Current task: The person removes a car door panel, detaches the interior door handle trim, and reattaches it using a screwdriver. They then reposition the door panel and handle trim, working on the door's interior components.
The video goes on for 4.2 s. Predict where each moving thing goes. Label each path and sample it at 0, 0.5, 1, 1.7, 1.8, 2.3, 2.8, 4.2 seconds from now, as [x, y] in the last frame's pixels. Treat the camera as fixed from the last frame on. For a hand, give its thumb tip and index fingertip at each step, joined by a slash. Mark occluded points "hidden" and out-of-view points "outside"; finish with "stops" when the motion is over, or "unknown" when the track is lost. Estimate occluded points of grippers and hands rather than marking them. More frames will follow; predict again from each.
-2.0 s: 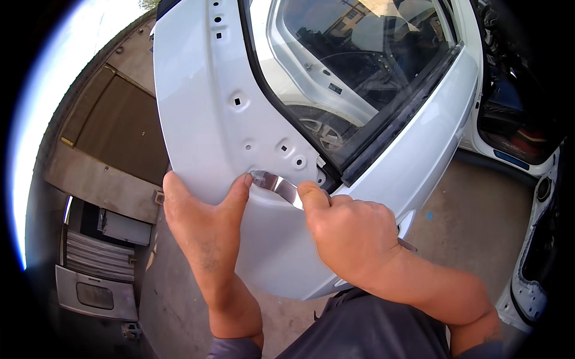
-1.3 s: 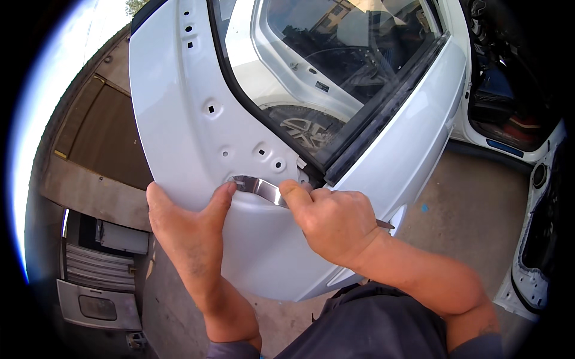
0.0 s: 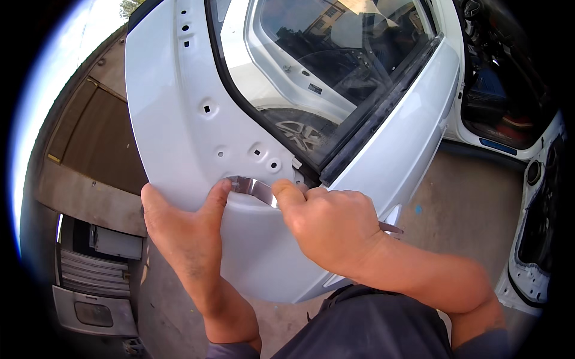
metal trim pry tool: [272, 195] [274, 193] [276, 190] [268, 193] [271, 190] [292, 161] [330, 189] [454, 273]
white rear car door: [328, 171] [328, 168] [329, 161] [326, 167] [328, 163] [335, 138] [340, 153] [341, 164]
left hand: [217, 183]/[179, 186] [222, 181]/[181, 187] [222, 179]/[181, 189] [223, 190]/[180, 191] [218, 188]/[181, 190] [224, 191]/[182, 196] [190, 148]/[163, 180] [351, 274]/[347, 280]
right hand: [305, 208]/[291, 188] [301, 201]/[289, 184] [300, 198]/[287, 180] [303, 203]/[288, 183] [298, 197]/[285, 179] [319, 167]/[305, 147] [343, 198]/[342, 190] [449, 274]/[453, 280]

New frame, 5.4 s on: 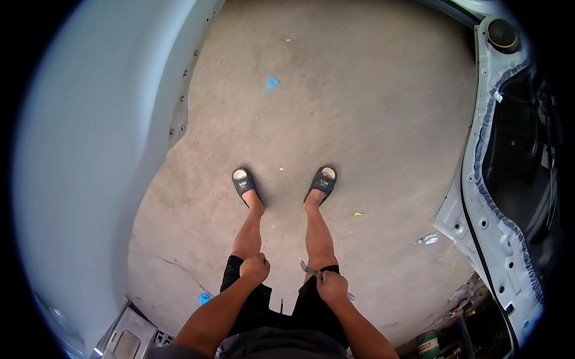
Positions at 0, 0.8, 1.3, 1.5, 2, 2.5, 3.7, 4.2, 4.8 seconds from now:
metal trim pry tool: [317, 274] [329, 277] [331, 273] [325, 274] [310, 275] [280, 259] [262, 287] [274, 286] [198, 197]
left hand: [265, 262]/[262, 264] [244, 255]/[241, 257] [244, 254]/[240, 257] [242, 254]/[239, 255] [237, 249]/[234, 250] [227, 236]/[224, 236] [198, 312]/[196, 308] [150, 288]/[151, 282] [111, 271]/[119, 265]
right hand: [319, 276]/[324, 279] [320, 267]/[322, 268] [318, 266]/[324, 268] [314, 266]/[321, 269] [309, 267]/[313, 269] [286, 262]/[288, 263] [239, 324]/[242, 324] [236, 316]/[236, 316] [110, 248]/[114, 251]

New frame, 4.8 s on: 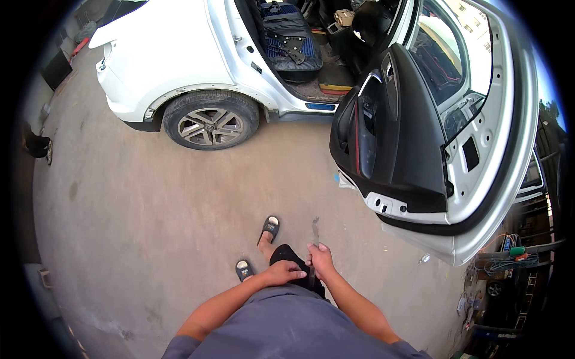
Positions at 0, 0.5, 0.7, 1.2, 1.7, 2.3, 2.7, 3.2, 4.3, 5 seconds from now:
metal trim pry tool: [316, 238] [282, 197] [276, 157] [281, 189] [286, 220] stops
small white trim clip: hidden hidden hidden hidden hidden hidden hidden [278, 123] hidden [256, 40]
left hand: [301, 273]/[296, 274] [291, 180]/[287, 187] [289, 128]/[285, 136] [281, 56]/[280, 59] [245, 161]/[241, 161] [237, 153]/[235, 152] [242, 167]/[239, 165] [279, 124]/[276, 123] [272, 72]/[274, 73] [254, 41]/[256, 40]
right hand: [308, 245]/[309, 249] [301, 169]/[301, 173] [309, 176]/[310, 179] [291, 186]/[293, 192] [286, 180]/[287, 185] [289, 178]/[290, 182] [294, 156]/[294, 157] [294, 103]/[293, 103] [293, 68]/[296, 70] [282, 66]/[284, 69]

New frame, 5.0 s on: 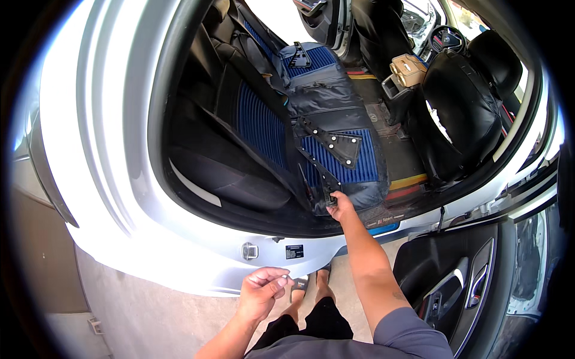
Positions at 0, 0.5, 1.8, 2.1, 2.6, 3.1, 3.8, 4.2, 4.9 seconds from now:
curved black door trim piece: [324, 177] [408, 257] outside outside outside outside outside outside outside
small white trim clip: [286, 276] [309, 325] hidden hidden outside outside outside hidden hidden
left hand: [283, 280]/[286, 274] [305, 326]/[319, 321] outside outside outside outside outside outside outside
right hand: [330, 193]/[333, 195] [387, 304]/[385, 297] outside outside outside outside outside outside outside

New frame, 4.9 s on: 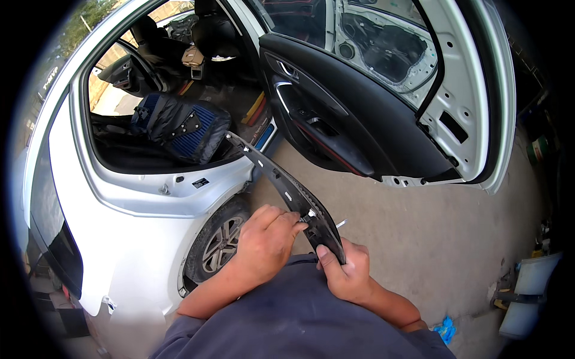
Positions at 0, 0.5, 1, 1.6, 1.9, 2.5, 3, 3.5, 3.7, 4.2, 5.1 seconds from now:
curved black door trim piece: [296, 195] [292, 203] [294, 207] [284, 208] [284, 222] [284, 210] [256, 222] [243, 233] [241, 233] [254, 229] [295, 202]
left hand: [300, 227]/[298, 219] [294, 238]/[295, 228] [295, 237]/[296, 228] [288, 245]/[281, 241] [285, 254]/[280, 244] [286, 249]/[281, 240] [303, 275]/[303, 260] [301, 276]/[309, 266] [300, 272]/[308, 270] [293, 263]/[304, 262] [259, 239]/[267, 226]
right hand: [321, 249]/[319, 245] [316, 261]/[316, 252] [315, 261]/[318, 252] [313, 264]/[315, 255] [308, 274]/[310, 259] [310, 269]/[311, 257] [323, 277]/[327, 273] [319, 277]/[332, 270] [319, 276]/[332, 268] [317, 273]/[327, 266] [330, 245]/[317, 239]

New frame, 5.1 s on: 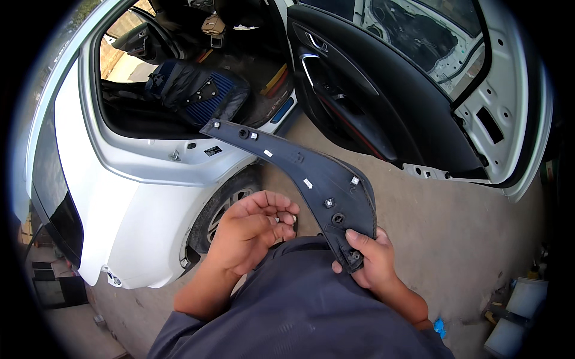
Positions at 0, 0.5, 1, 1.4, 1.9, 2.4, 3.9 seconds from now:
curved black door trim piece: [319, 178] [324, 180] [324, 185] [317, 197] [309, 208] [302, 211] [323, 158]
small white trim clip: [329, 203] [334, 210] [334, 219] [329, 231] [323, 238] [322, 241] [349, 212]
small white trim clip: [277, 220] [276, 201] hidden hidden hidden [277, 194] [335, 163]
left hand: [277, 215]/[287, 202] [267, 201]/[287, 178] [287, 207]/[296, 193] [277, 189]/[277, 188] [277, 195]/[275, 186] [273, 197]/[271, 191] [283, 179]/[277, 143]
right hand: [352, 229]/[338, 222] [354, 237]/[342, 230] [354, 243]/[341, 236] [348, 255]/[339, 250] [345, 261]/[340, 261] [343, 261]/[341, 263] [357, 235]/[345, 219]

